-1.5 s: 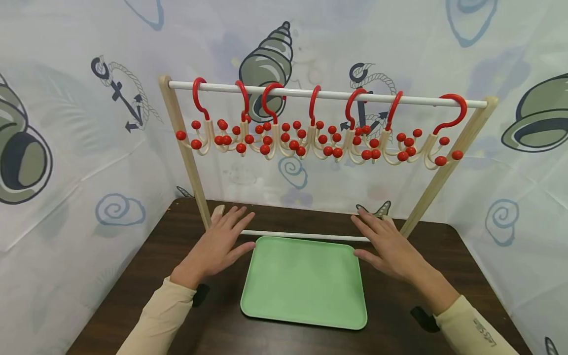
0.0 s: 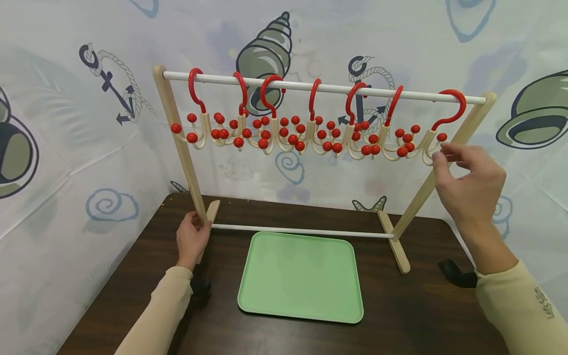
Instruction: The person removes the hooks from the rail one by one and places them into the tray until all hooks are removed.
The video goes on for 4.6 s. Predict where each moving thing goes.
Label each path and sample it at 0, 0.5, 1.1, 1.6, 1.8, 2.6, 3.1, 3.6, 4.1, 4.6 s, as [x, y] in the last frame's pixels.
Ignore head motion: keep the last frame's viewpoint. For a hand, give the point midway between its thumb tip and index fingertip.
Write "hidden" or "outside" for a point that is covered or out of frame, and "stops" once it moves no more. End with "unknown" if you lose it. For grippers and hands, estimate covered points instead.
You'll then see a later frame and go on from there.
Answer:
cream multi-prong hanger with red hook and balls: [430, 137] [429, 137] [428, 135] [434, 131] [441, 126] [456, 149] [394, 223] [354, 248] [345, 249] [344, 248]
right hand: [430, 147] [428, 132] [420, 135] [429, 128] [436, 124] [448, 148] [386, 224] [345, 249] [335, 250] [334, 249]

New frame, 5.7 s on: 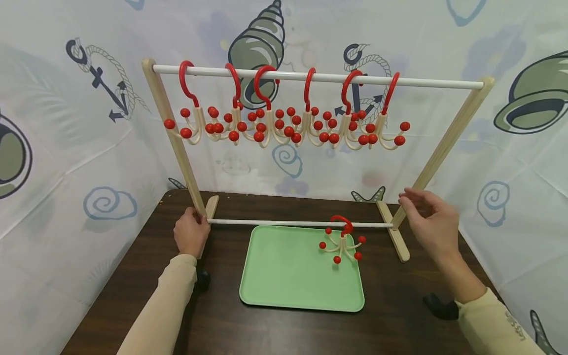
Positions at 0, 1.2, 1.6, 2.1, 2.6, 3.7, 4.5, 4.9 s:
cream multi-prong hanger with red hook and balls: [382, 120] [381, 119] [380, 120] [384, 115] [403, 105] [384, 234] [351, 278] [346, 277]
right hand: [394, 195] [373, 115] [369, 122] [375, 117] [393, 104] [373, 239] [343, 276] [338, 274]

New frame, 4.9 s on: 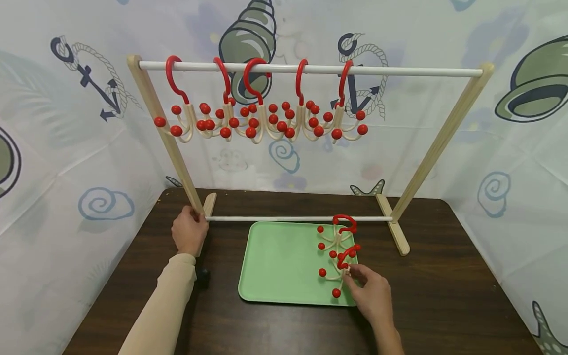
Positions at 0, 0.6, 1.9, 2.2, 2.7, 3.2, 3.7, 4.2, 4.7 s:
cream multi-prong hanger with red hook and balls: [339, 112] [339, 112] [339, 112] [339, 112] [339, 113] [337, 112] [341, 112] [351, 98] [367, 114]
right hand: [337, 270] [336, 269] [365, 169] [355, 128] [334, 114] [329, 115] [332, 114] [341, 99] [357, 114]

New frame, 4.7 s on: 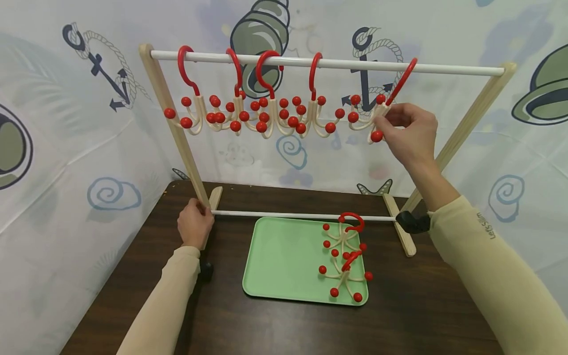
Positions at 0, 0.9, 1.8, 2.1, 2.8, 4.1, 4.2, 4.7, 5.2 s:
cream multi-prong hanger with red hook and balls: [381, 111] [329, 197] [313, 228] [315, 231] [321, 233] stops
right hand: [371, 111] [320, 199] [306, 229] [309, 232] [312, 232] [334, 178] [334, 160] [312, 105] [303, 106]

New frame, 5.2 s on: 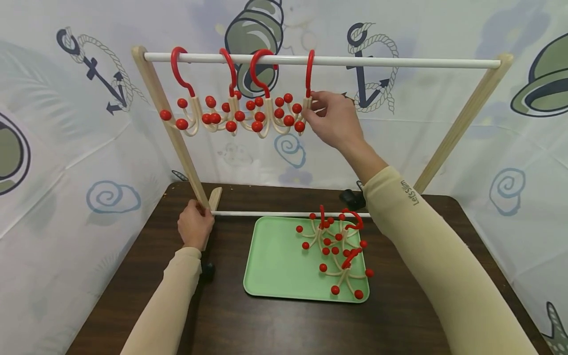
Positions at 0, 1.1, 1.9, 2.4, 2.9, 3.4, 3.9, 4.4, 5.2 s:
cream multi-prong hanger with red hook and balls: [307, 104] [327, 84] [338, 160] [315, 240] [304, 269] [298, 274] [299, 272] [313, 274] [321, 276]
right hand: [298, 104] [319, 83] [327, 161] [305, 243] [298, 266] [295, 271] [291, 264] [307, 274] [313, 270]

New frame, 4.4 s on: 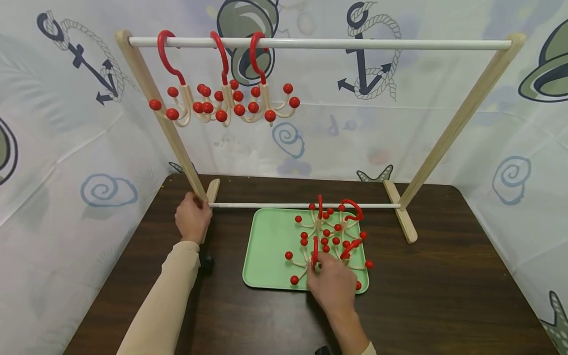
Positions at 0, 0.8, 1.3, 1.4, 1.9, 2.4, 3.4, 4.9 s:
cream multi-prong hanger with red hook and balls: [264, 92] [264, 92] [264, 92] [264, 92] [264, 92] [264, 92] [271, 84] [280, 207]
right hand: [305, 266] [312, 262] [330, 247] [330, 237] [299, 144] [264, 88] [262, 83] [273, 207]

